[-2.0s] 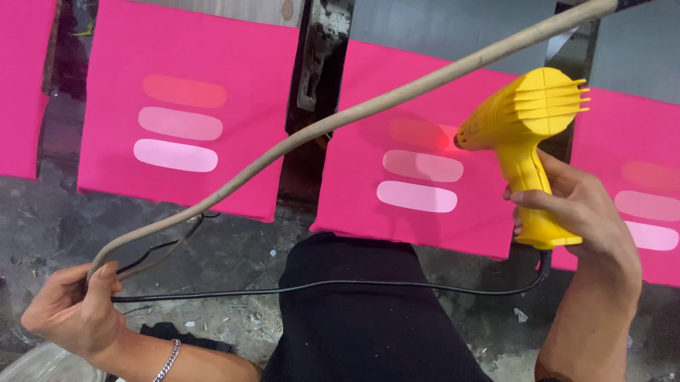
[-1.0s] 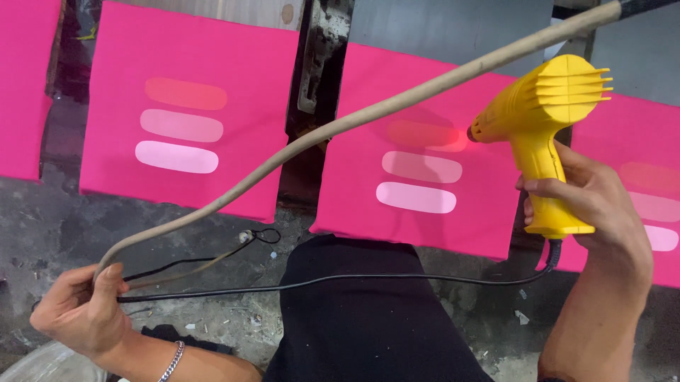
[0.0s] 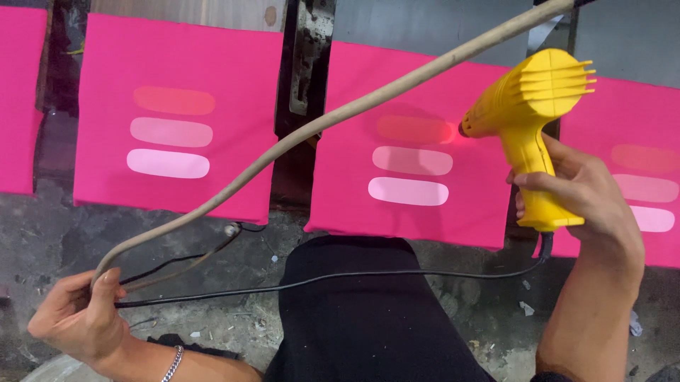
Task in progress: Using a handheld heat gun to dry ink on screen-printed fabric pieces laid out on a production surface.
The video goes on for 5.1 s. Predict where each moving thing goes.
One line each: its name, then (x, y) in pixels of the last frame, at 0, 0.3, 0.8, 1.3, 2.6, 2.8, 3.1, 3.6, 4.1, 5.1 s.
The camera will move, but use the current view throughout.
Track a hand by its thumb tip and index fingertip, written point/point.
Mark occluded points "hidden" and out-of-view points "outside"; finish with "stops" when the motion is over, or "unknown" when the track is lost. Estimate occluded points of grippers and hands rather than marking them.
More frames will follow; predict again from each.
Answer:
yellow heat gun: (526, 117) (510, 103) (521, 133) (438, 118) (455, 187) (468, 199) (461, 196) (438, 185) (463, 213) (463, 219)
beige and black power cord: (292, 139) (286, 138) (290, 141) (286, 165) (272, 193) (276, 194) (274, 200) (269, 199) (272, 195) (273, 178)
left hand: (114, 260)/(106, 274) (111, 270)/(106, 283) (116, 262)/(112, 277) (114, 283)/(108, 296) (130, 282)/(116, 296) (128, 285)/(114, 300) (127, 288)/(115, 300) (128, 288)/(117, 300) (130, 281)/(119, 294) (131, 273)/(117, 285)
right hand: (515, 182)/(509, 156) (504, 170)/(499, 146) (513, 198)/(507, 168) (443, 184)/(433, 153) (470, 259)/(456, 213) (480, 268)/(465, 217) (475, 264)/(460, 211) (454, 256)/(441, 212) (477, 285)/(462, 238) (477, 286)/(462, 237)

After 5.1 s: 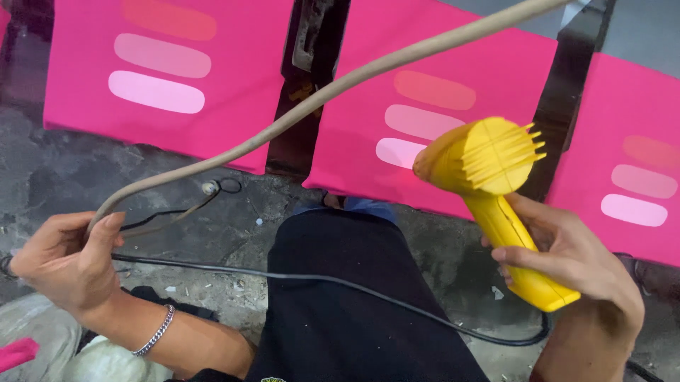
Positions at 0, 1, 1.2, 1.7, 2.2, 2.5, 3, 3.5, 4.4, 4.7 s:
yellow heat gun: (484, 186) (526, 183) (530, 201) (547, 186) (539, 173) (486, 162) (488, 177) (424, 58) outside outside
beige and black power cord: (282, 124) (288, 96) (282, 92) (281, 90) (290, 90) (278, 87) (281, 102) (225, 118) outside outside
left hand: (119, 206)/(102, 217) (117, 198)/(106, 212) (119, 194)/(107, 210) (120, 186)/(111, 204) (120, 192)/(109, 208) (111, 202)/(101, 219) (125, 198)/(108, 206) (77, 188)/(61, 199) outside outside
right hand: (491, 254)/(478, 206) (518, 256)/(510, 200) (525, 267)/(516, 216) (533, 256)/(526, 212) (529, 246)/(518, 201) (494, 236)/(476, 191) (502, 250)/(486, 205) (461, 111)/(421, 88) (102, 44)/(121, 26) (93, 44)/(115, 26)

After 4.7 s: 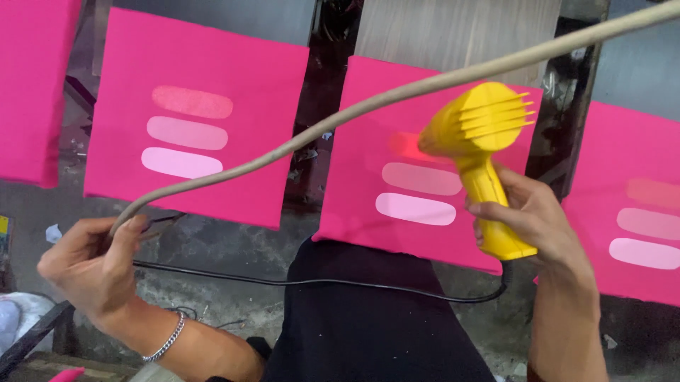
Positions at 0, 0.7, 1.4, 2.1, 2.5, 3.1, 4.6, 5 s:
yellow heat gun: (477, 146) (467, 141) (463, 149) (454, 149) (450, 148) (488, 138) (508, 175) (519, 176)
beige and black power cord: (308, 136) (313, 161) (311, 168) (313, 178) (313, 180) (317, 174) (332, 154) (334, 149)
left hand: (138, 214)/(127, 223) (134, 226)/(124, 233) (130, 228)/(117, 236) (136, 234)/(128, 240) (138, 235)/(128, 241) (138, 231)/(128, 238) (155, 215)/(142, 220) (154, 214)/(144, 217)
right hand: (471, 212)/(470, 190) (461, 208)/(459, 185) (457, 213)/(451, 182) (454, 212)/(446, 180) (453, 209)/(443, 178) (481, 199)/(479, 175) (502, 232)/(496, 189) (511, 231)/(507, 185)

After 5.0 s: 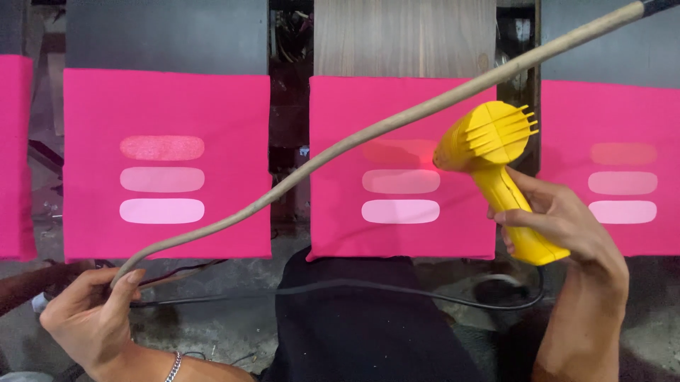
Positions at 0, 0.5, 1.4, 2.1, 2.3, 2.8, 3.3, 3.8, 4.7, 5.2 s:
yellow heat gun: (489, 161) (501, 136) (446, 148) (454, 157) (478, 209) (418, 246) (412, 234) (401, 249) (449, 237) (427, 226)
beige and black power cord: (310, 166) (305, 160) (304, 162) (311, 178) (309, 182) (294, 175) (264, 170) (246, 153) (254, 152) (252, 152)
left hand: (139, 265)/(129, 270) (139, 264)/(129, 269) (135, 266)/(126, 274) (148, 277)/(134, 291) (143, 280)/(131, 288) (129, 255)/(127, 270) (97, 245)/(103, 267) (92, 239)/(94, 266) stops
right hand: (492, 215)/(480, 172) (499, 201)/(489, 157) (458, 207)/(444, 178) (469, 224)/(453, 188) (492, 279)/(471, 238) (417, 308)/(414, 263) (396, 302)/(400, 258) (393, 314)/(399, 262) (430, 296)/(433, 265) (412, 289)/(418, 243)

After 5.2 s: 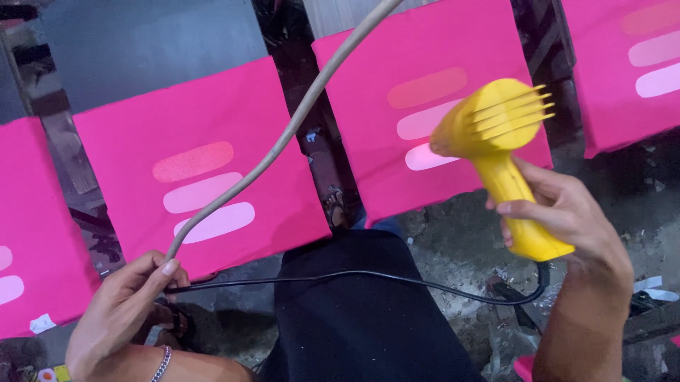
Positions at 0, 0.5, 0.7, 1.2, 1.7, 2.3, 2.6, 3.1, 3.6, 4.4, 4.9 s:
yellow heat gun: (494, 144) (487, 165) (494, 170) (542, 131) (535, 121) (539, 150) (571, 123) (563, 113) (532, 158) (561, 136) (471, 101)
beige and black power cord: (288, 134) (284, 133) (283, 130) (290, 130) (284, 123) (284, 125) (283, 125) (282, 124) (290, 126) (307, 134) (263, 160)
left hand: (174, 261)/(184, 286) (175, 258)/(188, 282) (174, 259)/(187, 281) (175, 261)/(189, 283) (169, 261)/(183, 283) (173, 255)/(186, 280) (173, 256)/(186, 279) (171, 257)/(184, 279) (178, 252)/(189, 277) (188, 262)/(195, 284) (150, 279)/(155, 297)
right hand: (500, 210)/(487, 166) (499, 233)/(482, 184) (503, 234)/(489, 184) (537, 197)/(527, 163) (531, 185)/(523, 148) (539, 215)/(525, 176) (558, 187)/(550, 168) (554, 182)/(545, 157) (533, 223)/(519, 185) (552, 202)/(544, 177) (512, 164)/(478, 137)

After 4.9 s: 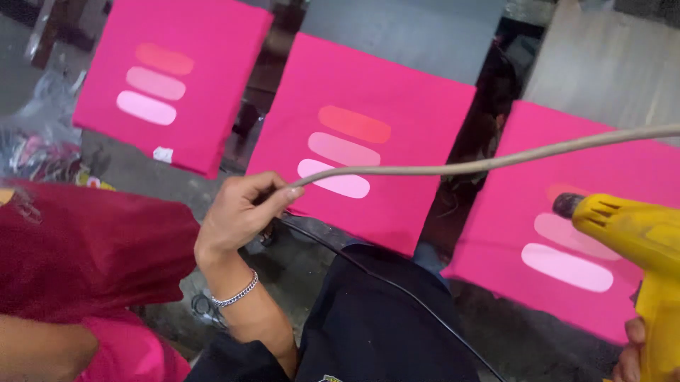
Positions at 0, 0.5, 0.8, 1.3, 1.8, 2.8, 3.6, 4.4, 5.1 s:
yellow heat gun: (643, 249) (586, 189) (473, 160) (354, 122) (349, 119) (337, 102) (346, 109) (365, 129) (363, 94)
beige and black power cord: (446, 170) (372, 119) (321, 108) (256, 83) (239, 113) (233, 118) (242, 105) (247, 96) (252, 92)
left hand: (297, 191)/(288, 206) (209, 174)/(205, 183) (164, 150)/(163, 163) (74, 110)/(73, 132) (56, 104)/(55, 114) (46, 103)/(48, 117) (47, 100)/(50, 112) (51, 95)/(52, 110) (49, 96)/(52, 106)
right hand: (648, 332)/(618, 283) (580, 267)/(564, 236) (465, 228)/(463, 203) (339, 175)/(355, 139) (326, 168)/(348, 135) (314, 155)/(335, 125) (321, 156)/(344, 122) (339, 177)/(363, 148) (337, 145)/(352, 126)

